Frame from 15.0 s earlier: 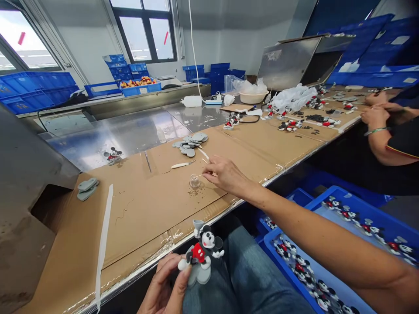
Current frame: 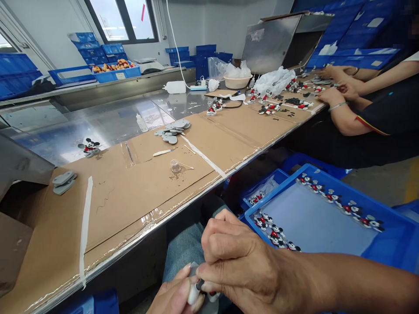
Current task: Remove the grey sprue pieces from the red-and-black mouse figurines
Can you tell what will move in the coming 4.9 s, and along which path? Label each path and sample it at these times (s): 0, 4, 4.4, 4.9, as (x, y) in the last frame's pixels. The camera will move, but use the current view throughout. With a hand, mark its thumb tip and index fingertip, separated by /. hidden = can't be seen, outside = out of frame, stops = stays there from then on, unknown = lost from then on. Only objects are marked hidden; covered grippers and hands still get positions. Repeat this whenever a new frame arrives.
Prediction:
red-and-black mouse figurine on grey base: (202, 290) (213, 292) (207, 259) (198, 250)
right hand: (206, 273)/(210, 289) (212, 276)/(218, 289) (203, 269)/(195, 227) (213, 288)/(198, 250)

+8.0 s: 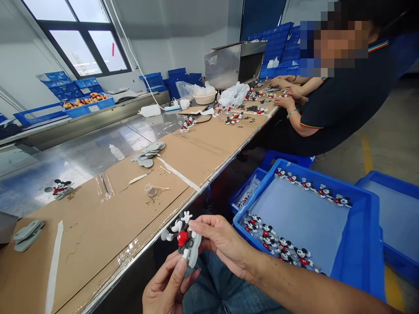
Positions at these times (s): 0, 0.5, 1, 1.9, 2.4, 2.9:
red-and-black mouse figurine on grey base: (184, 238) (181, 242) (184, 245) (190, 259) (196, 265) (199, 268)
right hand: (192, 220)/(188, 236) (187, 255)/(187, 240) (190, 270)/(191, 248) (200, 289)/(195, 271) (207, 250)/(195, 228) (198, 265)/(188, 240)

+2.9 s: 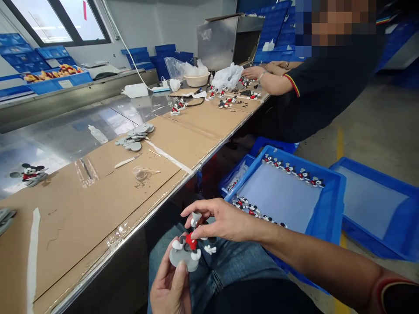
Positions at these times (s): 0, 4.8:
red-and-black mouse figurine on grey base: (191, 242) (98, 232)
left hand: (181, 257)/(173, 243) (102, 224)/(91, 228)
right hand: (190, 240)/(180, 219) (152, 172)/(150, 172)

